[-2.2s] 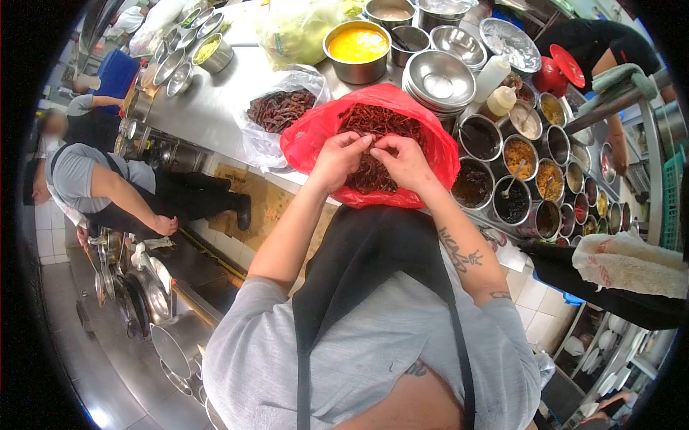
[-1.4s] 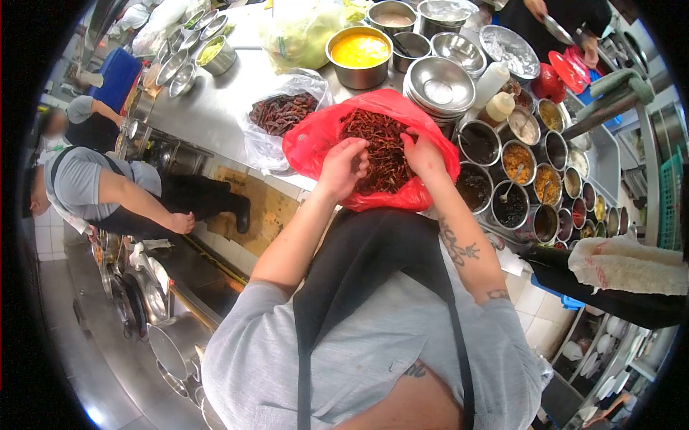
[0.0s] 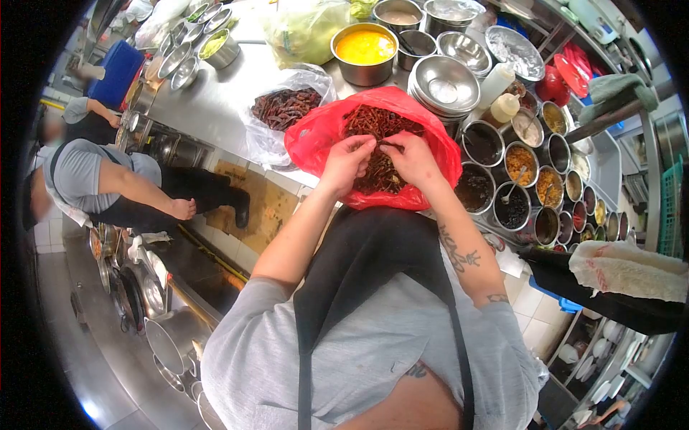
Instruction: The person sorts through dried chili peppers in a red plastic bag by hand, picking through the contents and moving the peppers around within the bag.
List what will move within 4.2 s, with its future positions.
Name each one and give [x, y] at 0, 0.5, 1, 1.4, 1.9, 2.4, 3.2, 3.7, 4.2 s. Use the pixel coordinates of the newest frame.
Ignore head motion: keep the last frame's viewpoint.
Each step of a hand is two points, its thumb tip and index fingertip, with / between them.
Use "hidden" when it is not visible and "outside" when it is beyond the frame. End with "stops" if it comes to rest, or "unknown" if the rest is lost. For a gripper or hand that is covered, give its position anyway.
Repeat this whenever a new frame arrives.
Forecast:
small handful of dried chilies: [368, 148] [348, 139] [365, 151] [367, 151] [351, 146] [356, 163] [370, 146] [358, 150] [364, 144]
left hand: [371, 142]/[374, 141] [363, 135]/[364, 138] [379, 153]/[378, 155] [381, 157]/[379, 159] [361, 139]/[371, 133] [358, 139]/[370, 139] [383, 146]/[383, 143] [370, 138]/[370, 142] [381, 143]/[380, 142]
right hand: [386, 149]/[385, 142] [386, 153]/[386, 149] [380, 159]/[381, 159] [383, 148]/[384, 148] [410, 133]/[411, 126] [387, 142]/[387, 136] [396, 136]/[393, 140] [416, 161]/[410, 151] [394, 145]/[393, 141]

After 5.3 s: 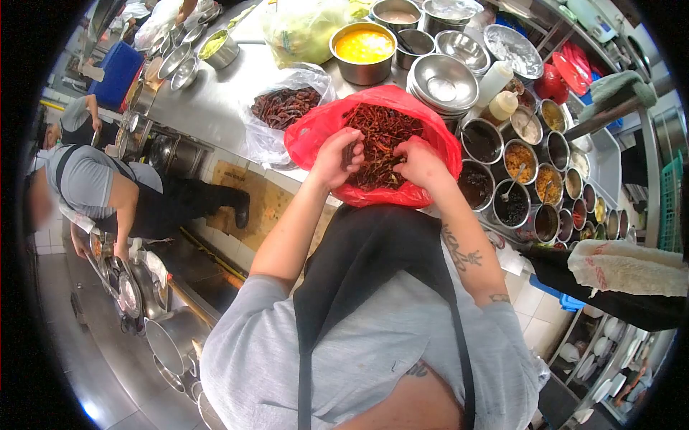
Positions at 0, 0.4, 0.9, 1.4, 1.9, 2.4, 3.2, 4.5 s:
small handful of dried chilies: [349, 154] [364, 151] [371, 156] [364, 160] [362, 143] [353, 149] [349, 154] [344, 150]
left hand: [356, 133]/[359, 137] [383, 155]/[381, 148] [383, 158]/[383, 152] [375, 149]/[379, 145] [375, 137]/[376, 137] [354, 126]/[360, 131] [359, 131]/[355, 137] [344, 122]/[347, 132]
right hand: [400, 164]/[400, 155] [387, 148]/[389, 147] [391, 147]/[389, 153] [403, 135]/[408, 126] [381, 142]/[381, 132] [379, 146]/[379, 141] [388, 115]/[400, 109] [388, 142]/[388, 136]

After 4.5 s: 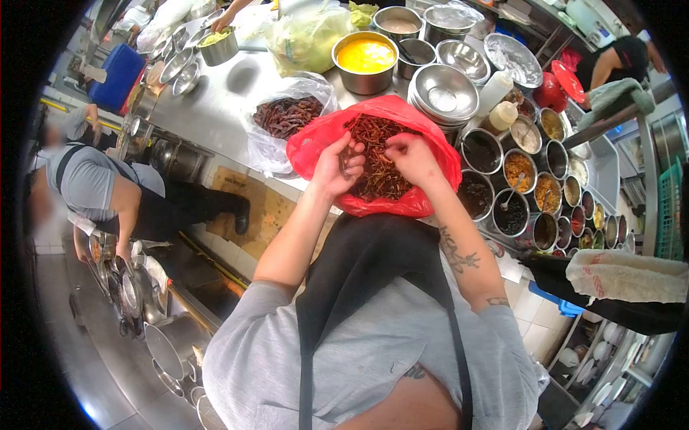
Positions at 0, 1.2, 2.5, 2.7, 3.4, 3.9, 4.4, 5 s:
small handful of dried chilies: [346, 160] [365, 158] [357, 155] [355, 154] [349, 159] [347, 153] [352, 151] [348, 161]
left hand: [346, 133]/[349, 143] [372, 143]/[374, 148] [372, 155]/[373, 155] [372, 150]/[371, 154] [352, 139]/[354, 144] [372, 152]/[364, 158] [373, 148]/[372, 143] [361, 143]/[360, 150]
right hand: [389, 153]/[389, 146] [380, 153]/[378, 152] [381, 163]/[381, 158] [381, 161]/[381, 157] [382, 159]/[379, 155] [382, 148]/[387, 141] [379, 152]/[373, 147] [374, 159]/[375, 159]

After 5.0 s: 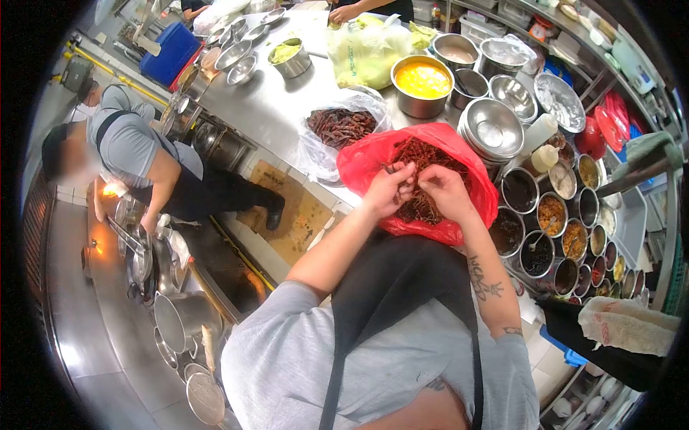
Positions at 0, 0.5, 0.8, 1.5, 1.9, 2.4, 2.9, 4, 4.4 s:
pile of dried red chilies with stems: [424, 169] [417, 178] [405, 181] [431, 180] [424, 179] [435, 180] [436, 173] stops
small handful of dried chilies: [396, 181] [394, 189] [341, 118] hidden hidden hidden hidden hidden hidden
left hand: [410, 165]/[408, 172] [407, 170]/[402, 175] [352, 103]/[350, 110] [411, 217]/[416, 172] [420, 213]/[422, 157] [426, 193]/[430, 149] [427, 187]/[424, 150] [426, 180]/[426, 169] [430, 186]/[430, 168]
right hand: [421, 183]/[421, 183] [409, 195]/[421, 157] [410, 198]/[423, 157] [446, 181]/[458, 165] [428, 186]/[442, 169] [443, 161]/[447, 155] [440, 172]/[446, 153] [435, 175]/[435, 170] [439, 177]/[440, 174]

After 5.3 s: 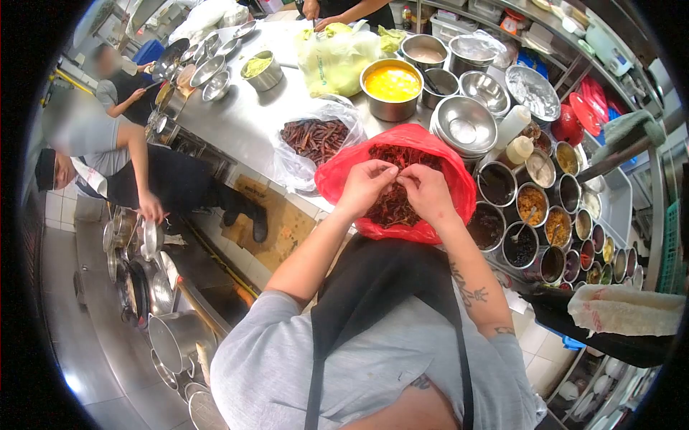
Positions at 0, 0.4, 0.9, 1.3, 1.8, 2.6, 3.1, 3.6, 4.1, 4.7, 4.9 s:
small handful of dried chilies: [385, 173] [380, 176] [388, 182] [390, 181] [389, 181] [384, 172] [379, 184] [383, 187] stops
left hand: [395, 168]/[397, 170] [380, 162]/[386, 169] [398, 192]/[392, 179] [399, 189]/[397, 179] [399, 174]/[403, 173] [394, 165]/[399, 168] [386, 167]/[392, 171] [396, 176]/[390, 188] [400, 185]/[398, 186] [388, 168]/[394, 175] [387, 165]/[392, 174]
right hand: [403, 178]/[404, 177] [401, 188]/[400, 176] [419, 193]/[419, 174] [411, 185]/[416, 168] [406, 176]/[401, 171] [407, 180]/[408, 174] [411, 191]/[412, 173] [410, 183]/[413, 180] [404, 180]/[407, 175] [402, 185]/[401, 188] [400, 186]/[401, 189]

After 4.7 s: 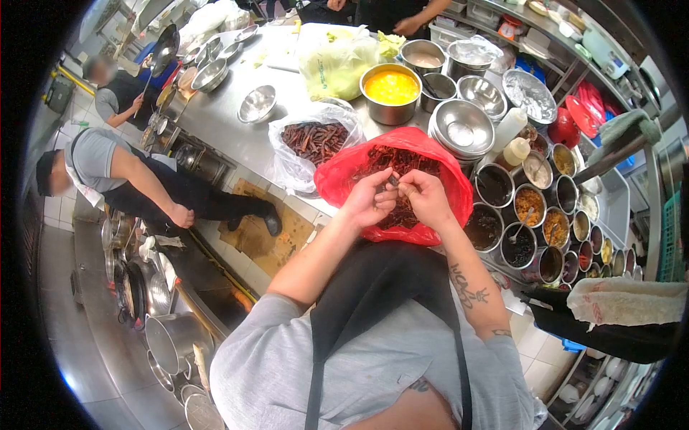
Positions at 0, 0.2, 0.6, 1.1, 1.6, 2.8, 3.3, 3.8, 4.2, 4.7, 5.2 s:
small handful of dried chilies: [384, 189] [383, 188] [365, 185] [378, 189] [388, 189] [369, 197] [378, 184] [376, 177] [375, 176] [390, 185] [379, 173]
left hand: [387, 169]/[393, 176] [386, 166]/[391, 175] [369, 161]/[372, 170] [386, 177]/[390, 179] [399, 192]/[396, 184] [379, 178]/[384, 179] [393, 181]/[394, 180] [390, 173]/[389, 174] [391, 172]/[391, 173] [406, 191]/[403, 188] [395, 180]/[393, 180]
right hand: [401, 186]/[400, 188] [399, 186]/[400, 189] [412, 187]/[413, 173] [412, 178]/[410, 174] [403, 180]/[406, 180] [403, 201]/[401, 186] [405, 182]/[407, 172] [397, 187]/[400, 181] [399, 185]/[401, 180] [407, 180]/[402, 185] [413, 176]/[406, 181]

